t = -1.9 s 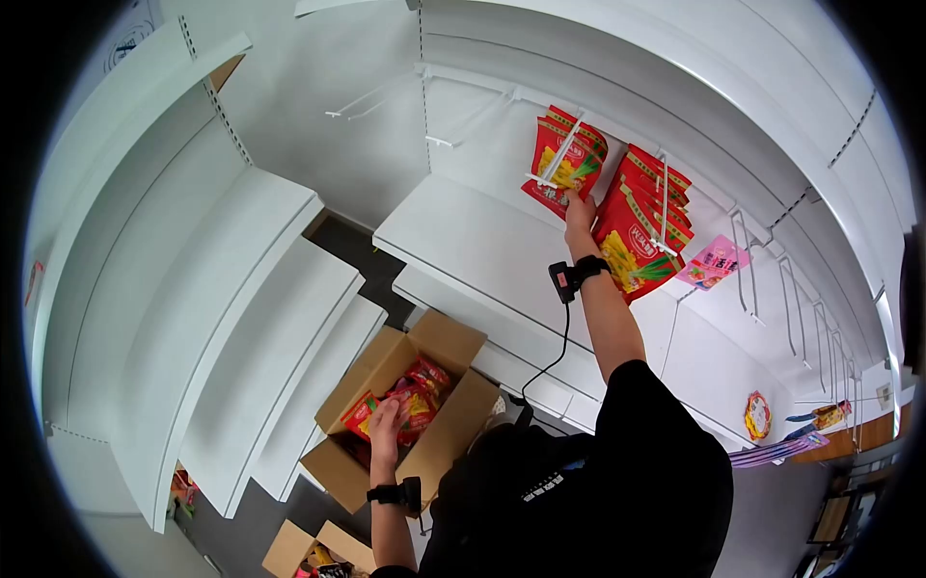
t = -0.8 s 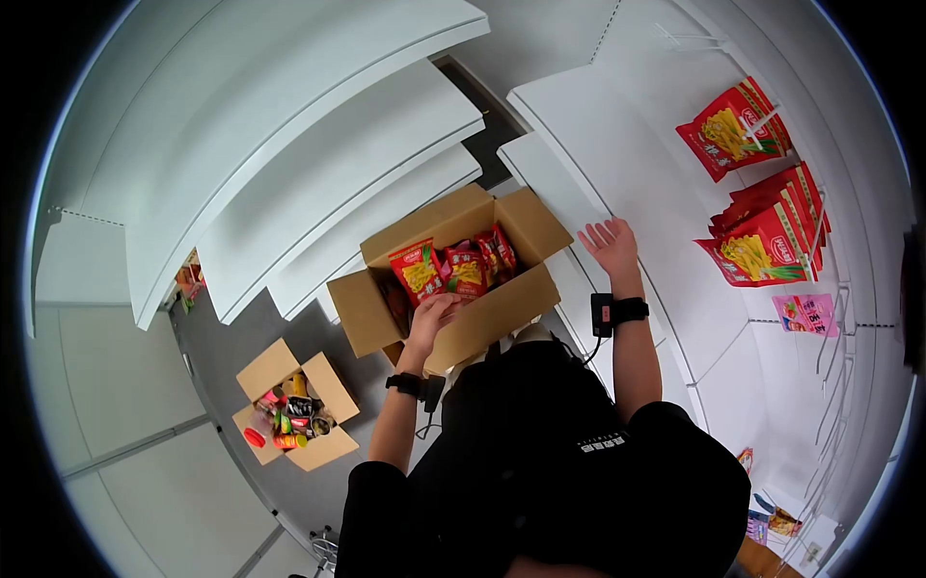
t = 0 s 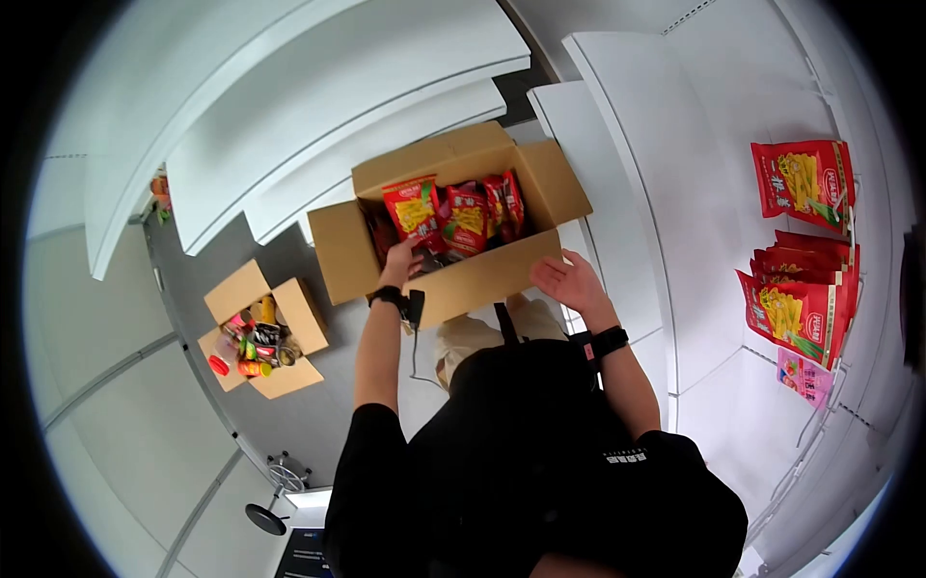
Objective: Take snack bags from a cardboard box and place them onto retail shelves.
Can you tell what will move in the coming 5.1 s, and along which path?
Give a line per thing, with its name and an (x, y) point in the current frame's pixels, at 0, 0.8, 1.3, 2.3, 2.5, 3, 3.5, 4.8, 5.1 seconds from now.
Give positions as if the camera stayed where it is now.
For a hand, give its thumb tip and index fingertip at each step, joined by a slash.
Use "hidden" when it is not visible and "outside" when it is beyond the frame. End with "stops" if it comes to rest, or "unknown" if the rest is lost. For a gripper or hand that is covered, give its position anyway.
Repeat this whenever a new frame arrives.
red snack bag: (464, 221) (468, 217) (466, 249) (456, 294) (474, 255) (590, 201) (705, 195) (775, 191) (789, 185)
left hand: (417, 238)/(417, 241) (453, 224)/(455, 226) (441, 235)/(453, 240) (409, 278)/(422, 284) (394, 270)/(410, 258) (424, 275)/(436, 255) (449, 268)/(465, 253) (462, 266)/(477, 252) (462, 263)/(475, 250)
right hand: (565, 253)/(544, 262) (593, 236)/(574, 240) (538, 229)/(521, 226) (493, 285)/(496, 285) (522, 265)/(521, 266) (638, 243)/(630, 240) (733, 254)/(727, 251) (794, 249)/(787, 244) (805, 235)/(799, 230)

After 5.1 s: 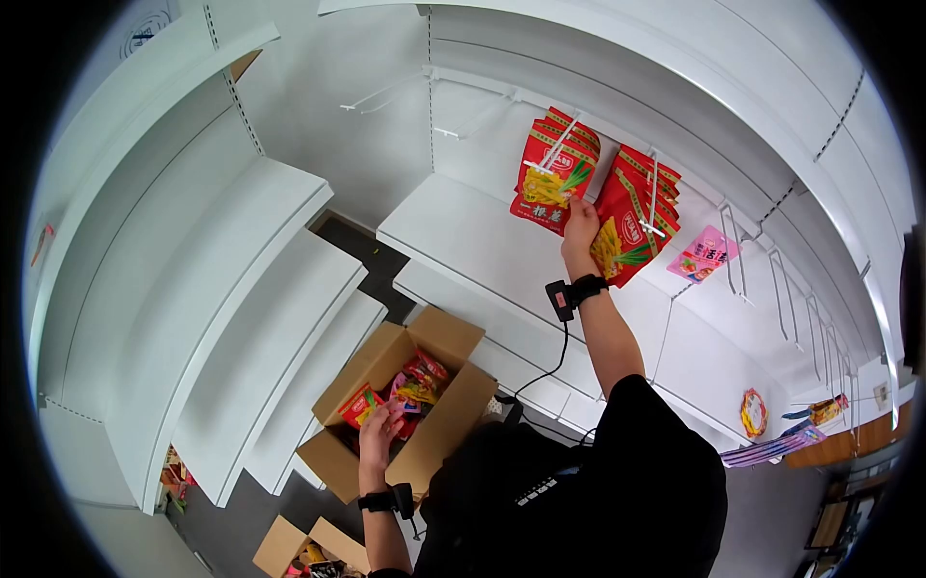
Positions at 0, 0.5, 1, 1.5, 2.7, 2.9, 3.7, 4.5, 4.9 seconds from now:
red snack bag: (360, 407) (360, 407) (360, 407) (360, 407) (361, 413) (364, 415) (343, 407) (313, 439) (318, 411)
left hand: (383, 412)/(391, 403) (378, 412)/(387, 402) (370, 423)/(378, 414) (374, 443)/(384, 438) (370, 505)/(380, 500) (375, 515)/(385, 510) (351, 499)/(359, 490) (349, 438)/(333, 420) (363, 412)/(360, 398)
right hand: (577, 196)/(572, 199) (569, 194)/(566, 195) (533, 244)/(532, 251) (480, 312)/(477, 320) (375, 392)/(375, 393) (373, 392)/(373, 394) (359, 377)/(357, 392) (354, 361)/(338, 389) (381, 338)/(355, 360)

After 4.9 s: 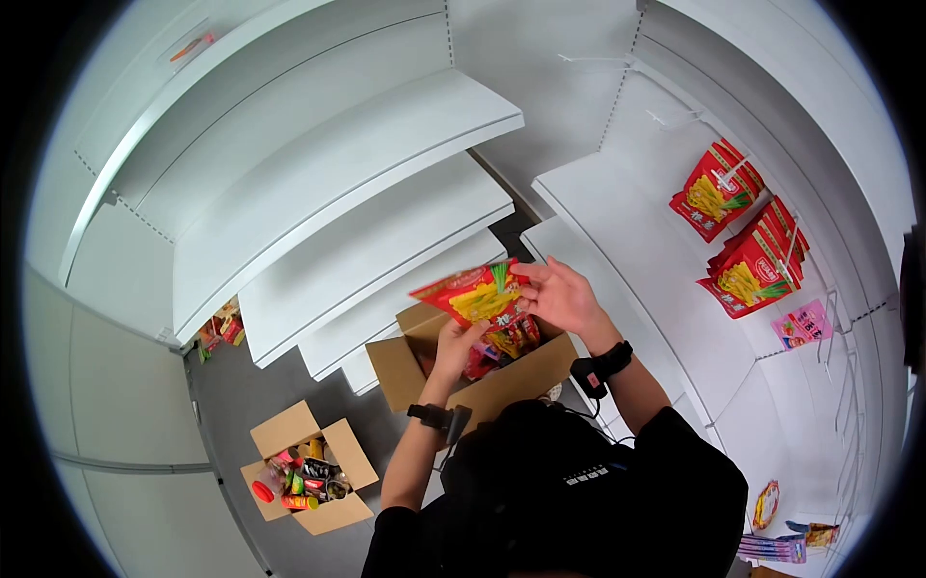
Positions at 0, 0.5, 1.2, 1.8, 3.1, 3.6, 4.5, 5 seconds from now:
red snack bag: (477, 293) (525, 265) (599, 262) (692, 231) (708, 204) stops
left hand: (485, 324)/(486, 311) (509, 309)/(513, 302) (561, 301)/(566, 298) (564, 303)/(569, 302) (556, 301)/(560, 301) (554, 300)/(557, 301) (501, 327)/(506, 328) (468, 361)/(474, 362)
right hand: (552, 258)/(517, 268) (567, 277)/(559, 266) (595, 307)/(588, 297) (670, 269)/(666, 262) (695, 228)/(696, 223) (700, 221)/(701, 217) (628, 282)/(620, 283) (564, 296)/(561, 298)

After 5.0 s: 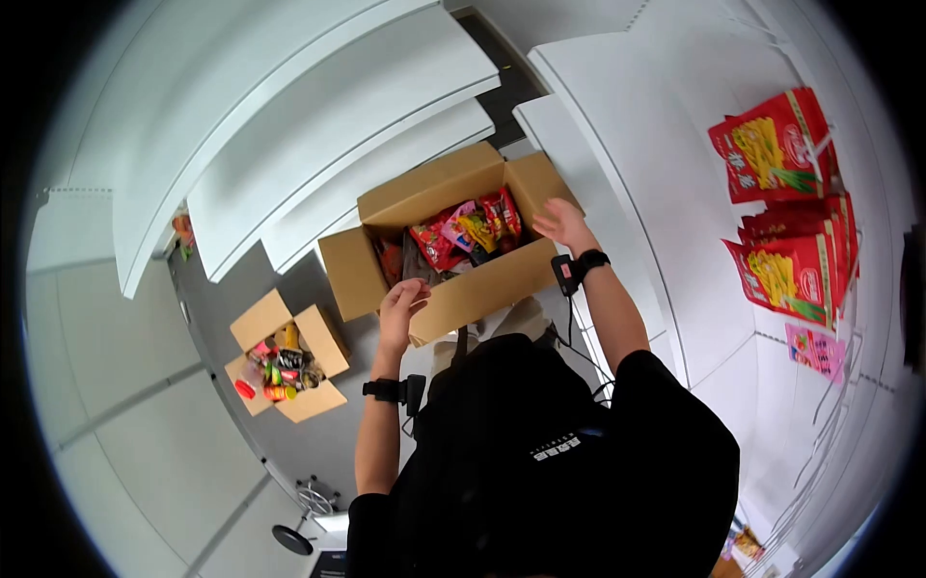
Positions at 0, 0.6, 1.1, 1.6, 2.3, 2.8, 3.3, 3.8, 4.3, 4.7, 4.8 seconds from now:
red snack bag: (496, 217) (494, 205) (492, 205) (489, 205) (471, 200) (412, 207) (398, 227) (426, 239) (446, 258) (499, 246) (521, 235)
left hand: (413, 284)/(422, 282) (398, 319)/(409, 316) (402, 313)/(413, 310) (393, 316)/(405, 312) (403, 285)/(407, 273) (422, 257)/(376, 231) (379, 243)/(383, 233) (391, 238)/(398, 233) (414, 226)/(428, 221) (464, 240)/(474, 232) (490, 253)/(498, 246)
right hand: (552, 200)/(549, 200) (499, 197)/(498, 203) (493, 199)/(496, 206) (491, 200)/(495, 207) (507, 171)/(494, 181) (481, 171)/(439, 187) (499, 186)/(469, 192) (491, 227)/(495, 200) (480, 295)/(475, 267) (517, 280)/(514, 258) (534, 273)/(528, 254)

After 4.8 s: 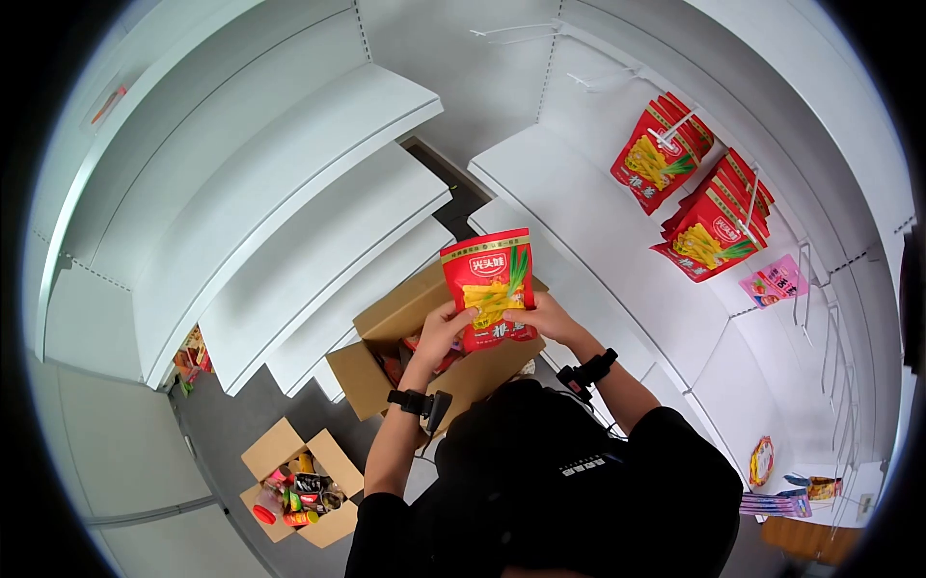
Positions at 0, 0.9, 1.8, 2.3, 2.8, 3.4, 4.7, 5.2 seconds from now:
red snack bag: (491, 289) (564, 245) (633, 189) (639, 179) (652, 166) stops
left hand: (472, 310)/(477, 307) (494, 303)/(500, 299) (493, 309)/(498, 307) (490, 310)/(496, 308) (486, 308)/(491, 305) (478, 314)/(484, 310) (408, 383)/(418, 382) (414, 397)/(423, 393)
right hand: (508, 315)/(501, 306) (572, 274)/(568, 264) (627, 214)/(629, 210) (634, 203)/(636, 201) (648, 186)/(650, 184) (626, 216)/(640, 218) (494, 287)/(499, 292) (457, 308)/(462, 307)

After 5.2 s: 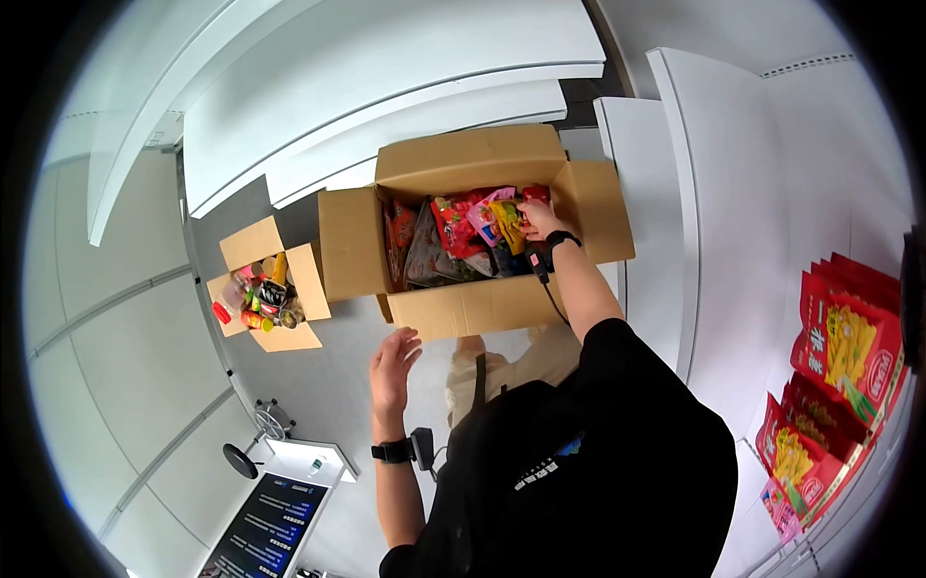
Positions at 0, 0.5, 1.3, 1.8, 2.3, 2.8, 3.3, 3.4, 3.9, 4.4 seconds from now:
red snack bag: (535, 198) (536, 203) (538, 213) (488, 227) (438, 241) (454, 234) (514, 255) (525, 256) (596, 269) (768, 297)
left hand: (392, 338)/(408, 331) (397, 345)/(413, 340) (367, 344)/(386, 336) (383, 341)/(384, 315) (361, 335)/(355, 311) (355, 303)/(380, 292) (446, 303)/(470, 300) (462, 304)/(484, 304) (516, 306)/(532, 307) (520, 304)/(536, 303)
right hand: (518, 205)/(524, 202) (504, 203)/(507, 202) (537, 186)/(536, 195) (538, 212)/(506, 231) (473, 268)/(443, 292) (440, 365)/(437, 318) (505, 403)/(509, 361) (521, 399)/(531, 359) (603, 423)/(620, 381) (770, 498)/(786, 458)

